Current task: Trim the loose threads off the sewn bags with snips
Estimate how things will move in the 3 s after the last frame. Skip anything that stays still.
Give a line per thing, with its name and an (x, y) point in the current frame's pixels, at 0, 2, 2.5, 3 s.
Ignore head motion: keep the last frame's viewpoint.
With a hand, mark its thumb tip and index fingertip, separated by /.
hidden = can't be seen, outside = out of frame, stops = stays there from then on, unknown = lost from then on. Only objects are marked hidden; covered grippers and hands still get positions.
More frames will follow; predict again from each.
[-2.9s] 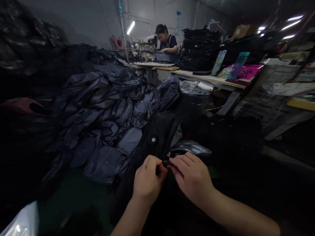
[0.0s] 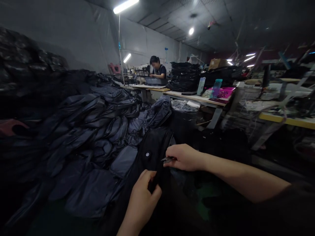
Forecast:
black fabric backpack: (150, 180) (130, 180) (97, 181) hidden
small thread snips: (168, 159) (138, 110) (171, 99) (89, 82)
left hand: (157, 184)/(160, 178) (104, 144)/(99, 145) unknown
right hand: (167, 164)/(170, 163) (125, 123)/(142, 128) (159, 107)/(168, 114) (49, 105)/(96, 132)

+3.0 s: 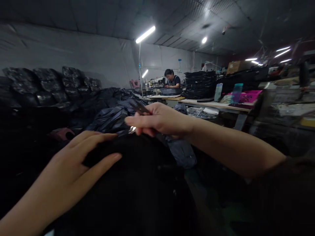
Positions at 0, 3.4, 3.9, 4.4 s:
black fabric backpack: (130, 190) (113, 217) (125, 207) (151, 201)
small thread snips: (142, 110) (168, 172) (165, 156) (175, 153)
right hand: (128, 122)/(143, 135) (166, 179)/(164, 174) (158, 160)/(161, 161) (171, 152)/(175, 154)

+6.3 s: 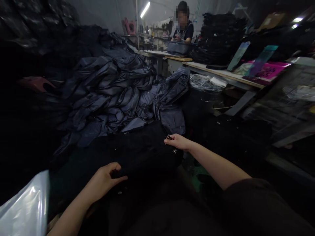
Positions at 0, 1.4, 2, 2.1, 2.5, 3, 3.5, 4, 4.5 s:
black fabric backpack: (135, 156) (154, 155) (122, 109) (122, 126) (125, 144) (119, 146) (100, 132) (93, 137) (126, 149)
small thread snips: (170, 138) (190, 174) (168, 64) (151, 65) (150, 83) (157, 107) (160, 105) (142, 153) (176, 129)
left hand: (127, 176)/(121, 175) (136, 139)/(134, 142) (145, 126)/(128, 140) (151, 127)/(142, 141) (91, 117)/(85, 108) (58, 104)/(63, 98) (1, 57)/outside (26, 69)/(24, 65) (73, 99)/(73, 98)
right hand: (165, 142)/(169, 146) (183, 173)/(190, 179) (146, 61)/(153, 76) (127, 65)/(137, 78) (132, 92)/(134, 90) (147, 114)/(153, 120) (151, 111)/(144, 112) (140, 162)/(144, 168) (167, 130)/(166, 138)

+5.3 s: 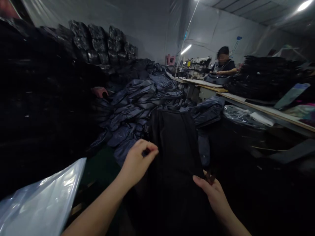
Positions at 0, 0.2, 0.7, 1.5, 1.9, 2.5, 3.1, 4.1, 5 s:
black fabric backpack: (175, 170) (175, 172) (180, 174) (182, 177) (184, 176) (185, 178) (183, 177) (182, 183) (178, 192)
small thread snips: (210, 178) (209, 179) (213, 180) (215, 181) (217, 184) (218, 168) (217, 170) (229, 182) (218, 192)
left hand: (154, 148)/(154, 147) (162, 170)/(161, 170) (127, 158)/(126, 153) (136, 161)/(134, 159) (161, 160)/(163, 154) (171, 161)/(162, 170) (165, 158)/(155, 168) (160, 161)/(158, 168) (155, 155)/(153, 161)
right hand: (195, 175)/(189, 169) (194, 175)/(188, 170) (199, 176)/(193, 172) (200, 178)/(194, 174) (203, 179)/(197, 175) (203, 164)/(203, 163) (203, 167)/(203, 167) (225, 167)/(221, 176) (204, 189)/(203, 185)

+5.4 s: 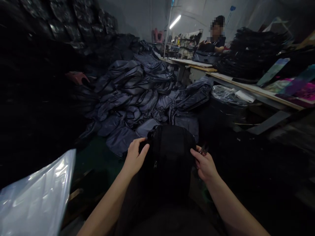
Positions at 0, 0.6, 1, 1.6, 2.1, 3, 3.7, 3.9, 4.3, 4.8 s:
black fabric backpack: (168, 164) (166, 163) (171, 161) (170, 158) (160, 158) (159, 156) stops
small thread snips: (203, 151) (199, 132) (201, 133) (180, 133) (157, 136) (159, 136) (146, 132) stops
left hand: (147, 146)/(147, 140) (140, 141)/(141, 139) (146, 136)/(148, 132) (151, 142)/(151, 135) (139, 140)/(139, 136) (144, 139)/(145, 140) (141, 137)/(142, 137) stops
right hand: (191, 150)/(191, 149) (189, 132)/(190, 131) (190, 132)/(192, 132) (172, 132)/(173, 127) (150, 142)/(151, 143) (151, 140)/(151, 141) (146, 135)/(148, 133) stops

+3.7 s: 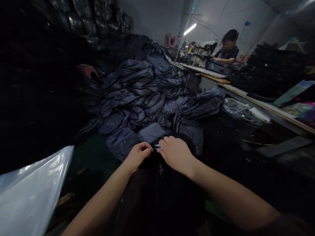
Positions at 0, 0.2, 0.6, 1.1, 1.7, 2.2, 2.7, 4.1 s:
black fabric backpack: (175, 178) (174, 178) (174, 178) (173, 178) (172, 180) (175, 179) (180, 182) (185, 182)
small thread snips: (158, 147) (157, 146) (156, 145) (157, 147) (167, 137) (172, 155) (177, 146) (213, 192)
left hand: (152, 151)/(152, 151) (152, 151)/(152, 151) (153, 150)/(152, 152) (153, 151)/(152, 151) (141, 143)/(140, 139) (153, 151)/(154, 144) (161, 151)/(163, 146) (168, 177)/(169, 175)
right hand: (159, 150)/(161, 148) (159, 150)/(159, 149) (160, 150)/(159, 150) (159, 151)/(160, 150) (163, 141)/(165, 139) (169, 156)/(171, 159) (173, 147)/(171, 148) (204, 198)/(203, 179)

